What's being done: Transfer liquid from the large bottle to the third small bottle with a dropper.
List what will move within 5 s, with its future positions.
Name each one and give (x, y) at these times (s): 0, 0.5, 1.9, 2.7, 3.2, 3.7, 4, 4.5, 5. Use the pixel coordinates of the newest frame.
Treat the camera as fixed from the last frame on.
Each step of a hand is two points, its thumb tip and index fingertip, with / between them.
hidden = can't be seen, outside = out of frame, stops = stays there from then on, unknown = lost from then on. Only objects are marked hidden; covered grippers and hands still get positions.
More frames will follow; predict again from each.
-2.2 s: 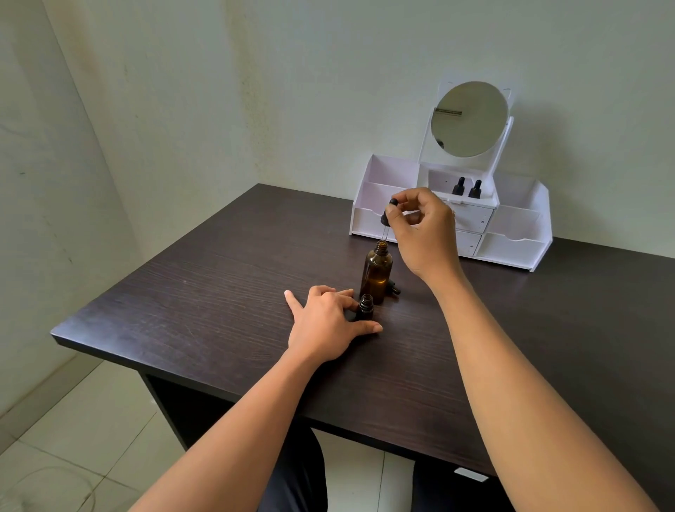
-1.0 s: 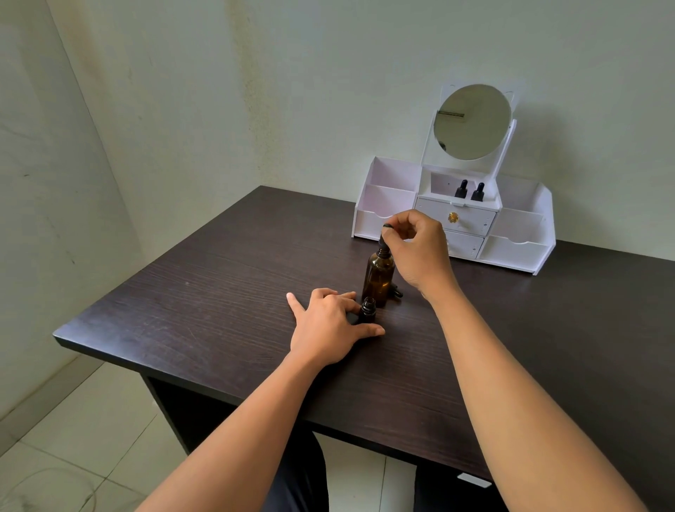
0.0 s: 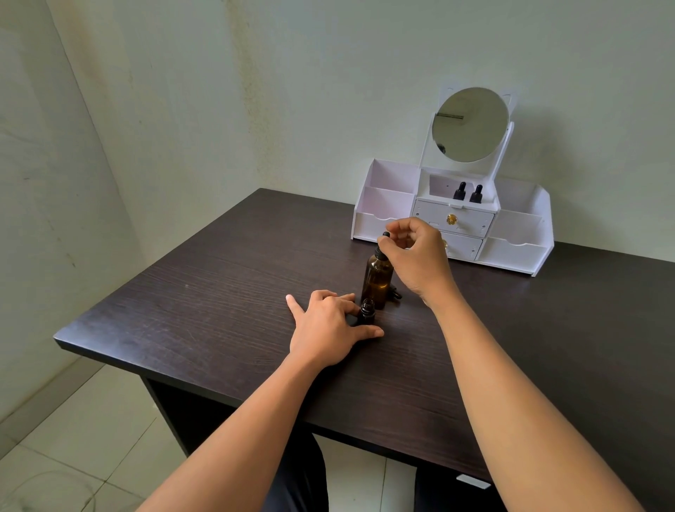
large black dropper cap: (382, 247) (381, 248) (438, 224) (407, 267) (404, 268) (397, 267) stops
right hand: (381, 236)/(386, 228) (380, 236)/(385, 229) (451, 213)/(456, 212) (414, 259)/(417, 258) (407, 260)/(413, 258) (396, 259)/(405, 257) stops

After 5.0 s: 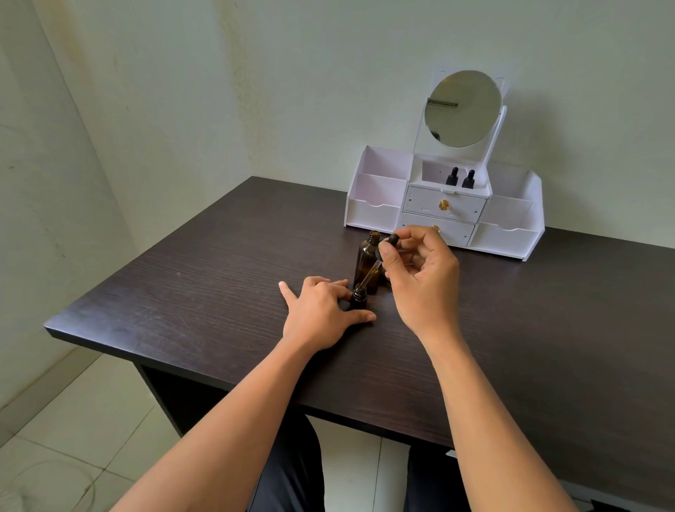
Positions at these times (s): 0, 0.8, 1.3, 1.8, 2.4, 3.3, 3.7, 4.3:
large black dropper cap: (385, 248) (397, 195) (375, 227) (373, 233) (374, 234) (394, 178) (410, 179) (393, 229)
right hand: (383, 243)/(393, 237) (399, 185)/(405, 180) (376, 213)/(376, 213) (371, 219)/(375, 216) (372, 222)/(377, 218) (397, 166)/(399, 162) (418, 165)/(420, 162) (396, 218)/(398, 214)

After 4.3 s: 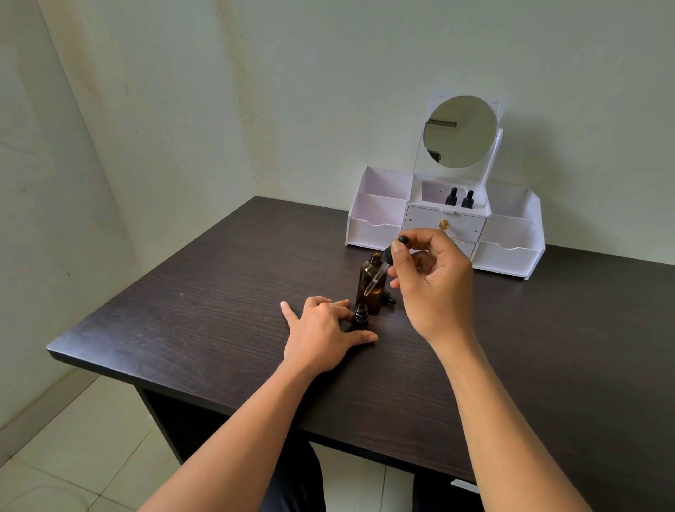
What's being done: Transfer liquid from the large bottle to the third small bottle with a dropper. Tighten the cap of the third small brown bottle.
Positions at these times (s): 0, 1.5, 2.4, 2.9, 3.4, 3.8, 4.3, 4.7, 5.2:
large black dropper cap: (392, 252) (383, 263) (375, 270) (398, 232) (396, 210) (374, 250) stops
small black dropper cap: (389, 300) (389, 300) (389, 300) (389, 300) (389, 300) (389, 300) (386, 296) (396, 292) (393, 268)
right hand: (395, 241)/(397, 237) (377, 259)/(388, 250) (370, 265)/(379, 258) (396, 227)/(408, 216) (395, 204)/(405, 196) (378, 226)/(378, 225) (385, 300)/(389, 286) (408, 291)/(403, 288) (405, 253)/(401, 237)

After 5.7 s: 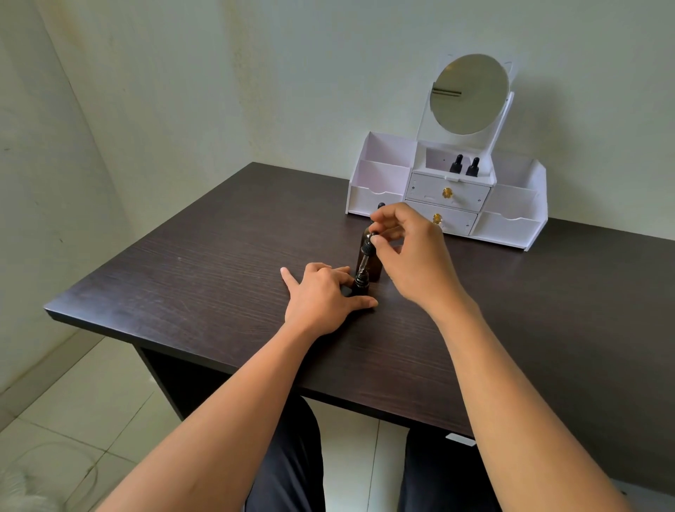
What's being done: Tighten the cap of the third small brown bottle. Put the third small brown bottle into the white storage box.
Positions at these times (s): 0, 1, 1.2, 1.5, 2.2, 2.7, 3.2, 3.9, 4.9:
small brown glass bottle: (360, 286) (359, 287) (360, 286) (359, 287) (353, 289) (354, 291) (426, 244) (465, 143) (435, 164)
small black dropper cap: (369, 245) (363, 272) (362, 273) (363, 271) (363, 268) (366, 269) (434, 225) (474, 126) (439, 153)
left hand: (378, 293)/(356, 279) (377, 292)/(355, 281) (377, 295)/(355, 283) (377, 294)/(356, 280) (368, 292)/(356, 274) (368, 293)/(355, 280) (385, 277)/(344, 244) (384, 267)/(359, 250) (383, 265)/(358, 247)
right hand: (376, 235)/(370, 216) (363, 252)/(362, 229) (357, 252)/(367, 230) (360, 264)/(362, 230) (350, 267)/(356, 247) (353, 264)/(364, 259) (436, 210)/(432, 214) (476, 113)/(478, 106) (438, 155)/(433, 153)

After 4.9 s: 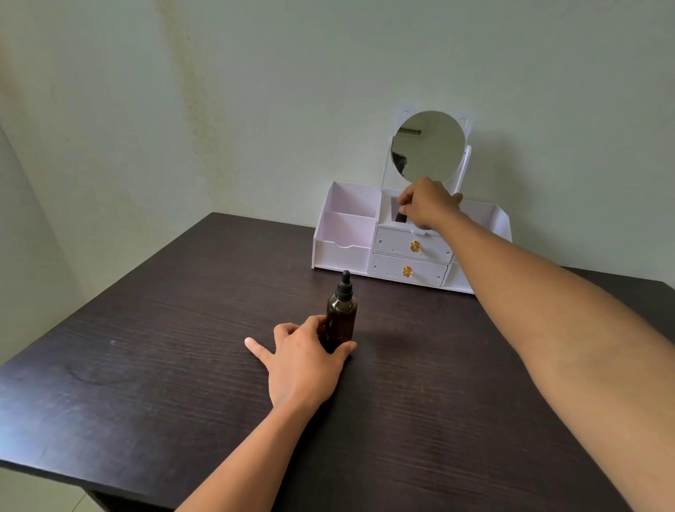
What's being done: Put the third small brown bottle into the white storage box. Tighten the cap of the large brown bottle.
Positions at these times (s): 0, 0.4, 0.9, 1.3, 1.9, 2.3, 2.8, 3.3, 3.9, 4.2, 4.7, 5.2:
large brown glass bottle: (340, 321) (341, 322) (342, 327) (343, 331) (343, 331) (342, 332) (343, 330) (339, 333) (363, 315) (371, 284) (369, 273) (370, 269)
large black dropper cap: (344, 286) (344, 286) (347, 285) (347, 288) (347, 292) (348, 290) (348, 288) (347, 291) (374, 271) (379, 249) (376, 241) (376, 238)
left hand: (352, 335)/(324, 313) (353, 334)/(326, 314) (351, 337)/(329, 311) (356, 340)/(329, 317) (355, 337)/(332, 317) (353, 339)/(333, 319) (351, 336)/(333, 320) (348, 339)/(336, 325) (363, 348)/(329, 322) stops
right hand: (403, 208)/(398, 206) (405, 188)/(406, 178) (346, 289)/(348, 269) (345, 294)/(349, 265) (368, 280)/(374, 251) (336, 292)/(363, 252) (342, 292)/(357, 259) (337, 289)/(357, 275) (356, 294)/(369, 281) (366, 269)/(376, 255) (364, 259)/(377, 245) (366, 258)/(383, 244)

